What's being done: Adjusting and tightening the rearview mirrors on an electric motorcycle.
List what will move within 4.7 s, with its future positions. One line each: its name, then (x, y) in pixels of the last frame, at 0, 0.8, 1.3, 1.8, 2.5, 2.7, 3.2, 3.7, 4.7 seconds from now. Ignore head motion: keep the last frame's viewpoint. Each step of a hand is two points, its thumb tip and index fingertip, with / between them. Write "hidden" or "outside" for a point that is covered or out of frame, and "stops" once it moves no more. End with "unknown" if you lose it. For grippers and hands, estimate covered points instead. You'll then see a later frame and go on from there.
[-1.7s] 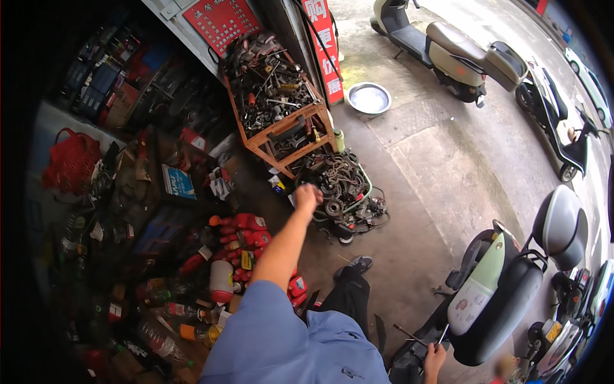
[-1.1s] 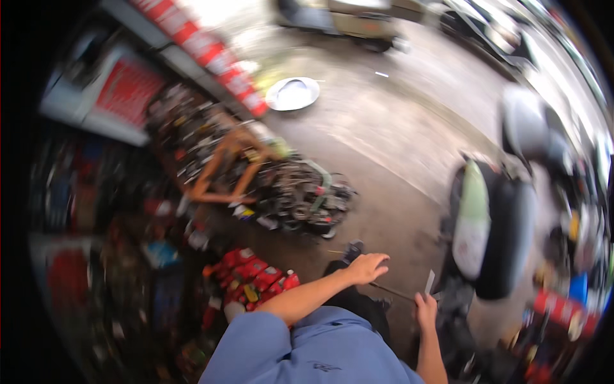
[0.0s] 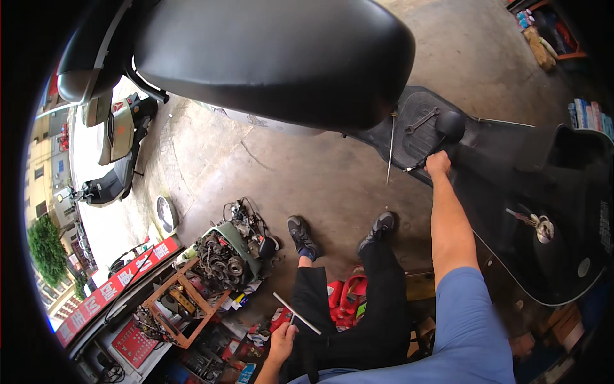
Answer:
round black rearview mirror: (448, 128) (444, 147) (574, 273) hidden hidden hidden hidden hidden hidden
metal T-handle socket wrench: (291, 322) (284, 304) (244, 323) outside hidden hidden hidden hidden hidden
left hand: (293, 327)/(296, 332) (293, 307)/(297, 311) (282, 352)/(305, 346) outside unknown
right hand: (432, 156)/(434, 159) (410, 176)/(409, 177) (372, 346)/(375, 327) unknown

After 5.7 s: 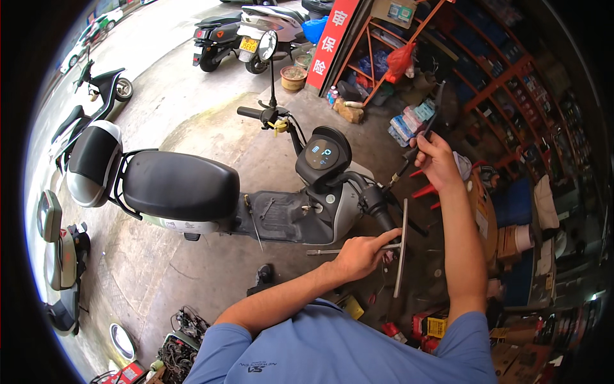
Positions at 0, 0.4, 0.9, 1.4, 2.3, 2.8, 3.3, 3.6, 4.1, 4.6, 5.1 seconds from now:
round black rearview mirror: (436, 108) (491, 160) (420, 113) (439, 106) (420, 92) (451, 150) (477, 141) (428, 128) (491, 165) (434, 99) (392, 74)
left hand: (383, 253)/(399, 227) (382, 253)/(398, 228) (381, 253)/(398, 227) (386, 252)/(401, 228) (394, 254)/(403, 228) stops
right hand: (421, 136)/(418, 135) (435, 160)/(436, 154) (404, 156)/(412, 152) (418, 136)/(414, 137) (408, 128)/(406, 132) (407, 161)/(413, 157) (434, 149)/(433, 148) (403, 153)/(407, 152) (438, 157)/(433, 157) (425, 129)/(420, 130) (391, 126)/(390, 129)

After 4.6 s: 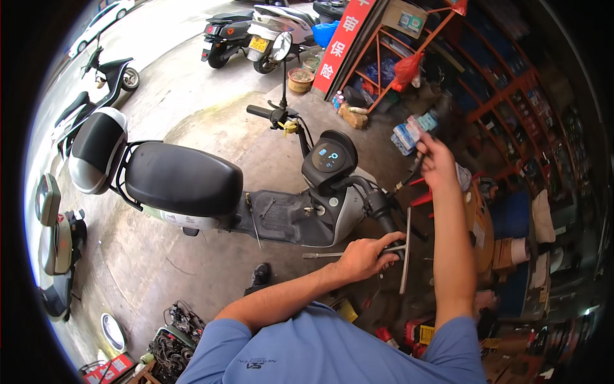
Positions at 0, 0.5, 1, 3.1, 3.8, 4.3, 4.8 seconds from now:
round black rearview mirror: (438, 108) (401, 83) (425, 134) (421, 92) (447, 149) stops
metal T-handle socket wrench: (382, 250) (381, 250) (378, 248) (384, 252) (379, 250) (329, 249) (285, 244)
left hand: (397, 259)/(402, 235) (394, 257)/(399, 233) (393, 258)/(398, 234) (399, 261)/(404, 237) (393, 257)/(399, 233) (336, 254)/(339, 250) (282, 235)/(286, 233)
right hand: (428, 138)/(424, 138) (396, 133)/(395, 136) (410, 159)/(407, 158) (408, 122)/(405, 128) (415, 166)/(415, 163) (423, 254)/(420, 252) (299, 272)/(298, 277)

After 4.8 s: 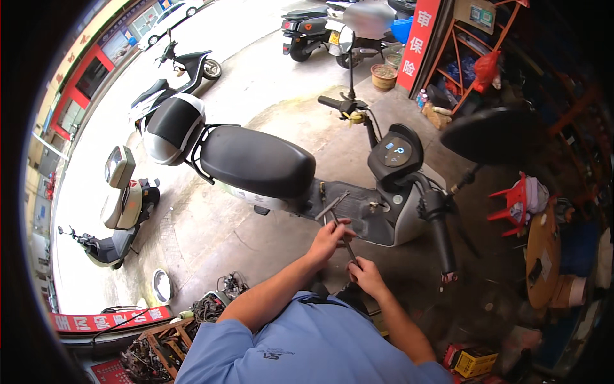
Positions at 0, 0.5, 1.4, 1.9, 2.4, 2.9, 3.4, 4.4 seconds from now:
metal T-handle socket wrench: (342, 233) (345, 251) (354, 209) stops
small open-end wrench: (339, 197) (339, 197) (339, 192) (334, 211) (431, 318) (469, 226) (467, 223) hidden
left hand: (340, 224)/(345, 223) (291, 165)/(293, 155) (292, 160)/(298, 153) (293, 160)/(298, 153) (296, 153)/(299, 145) (327, 118)/(337, 100) (328, 114)/(336, 108) (388, 111)/(392, 113)
right hand: (351, 264)/(348, 269) (342, 262)/(340, 263) (341, 211)/(347, 213) (334, 231)/(335, 229) (418, 329)/(414, 326) (468, 246)/(466, 245) (464, 246)/(463, 242) (306, 328)/(305, 331)

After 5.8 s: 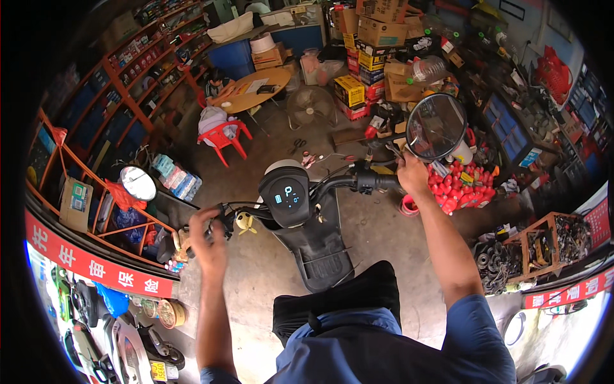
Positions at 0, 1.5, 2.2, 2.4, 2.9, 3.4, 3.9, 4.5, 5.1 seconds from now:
round black rearview mirror: (436, 127) (390, 125) (387, 130) (387, 130) (388, 128) (388, 129) (386, 127) (332, 115) (308, 115)
small open-end wrench: (396, 152) (389, 158) (396, 159) (423, 169) (390, 174) (384, 170) (386, 163) (377, 165) (376, 161)
left hand: (216, 226)/(217, 213) (404, 144)/(404, 137) (395, 147)/(397, 138) (401, 147)/(402, 138) (400, 147)/(403, 140) (401, 147)/(404, 139) (404, 142)/(404, 139) (376, 133)/(381, 138) (360, 131)/(362, 137)
right hand: (402, 160)/(403, 156) (391, 161)/(388, 156) (401, 161)/(403, 157) (429, 164)/(424, 160) (402, 188)/(397, 174) (395, 182)/(390, 170) (397, 168)/(391, 161) (390, 187)/(390, 177) (389, 168)/(387, 163)

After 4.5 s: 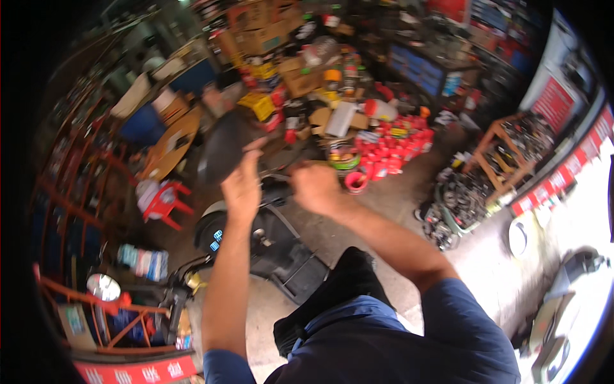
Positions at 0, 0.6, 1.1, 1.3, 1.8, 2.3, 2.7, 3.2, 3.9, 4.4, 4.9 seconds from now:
round black rearview mirror: (224, 147) (210, 156) (208, 158) (210, 154) (208, 151) (211, 151) (209, 151) (194, 150) (187, 138) (196, 125) (193, 126)
small open-end wrench: (280, 173) (279, 169) (275, 173) (289, 172) (283, 170) (284, 168) (296, 164) (304, 162) (304, 156) (310, 160) (293, 172)
left hand: (252, 150)/(261, 151) (242, 154)/(247, 158) (247, 154)/(255, 154) (247, 152)/(258, 153) (242, 151)/(250, 156) (244, 150)/(252, 152) (242, 151)/(252, 154) (227, 150)/(243, 152) (218, 139)/(234, 145) (225, 131)/(239, 142) (228, 135)/(234, 134)
right hand: (302, 186)/(299, 177) (294, 169)/(291, 166) (298, 179)/(296, 173) (303, 177)/(302, 170) (299, 171)/(297, 166) (299, 167)/(296, 163) (312, 166)/(309, 161) (318, 168)/(315, 162) (318, 165)/(316, 158) (321, 170)/(320, 161) (310, 177)/(308, 170)

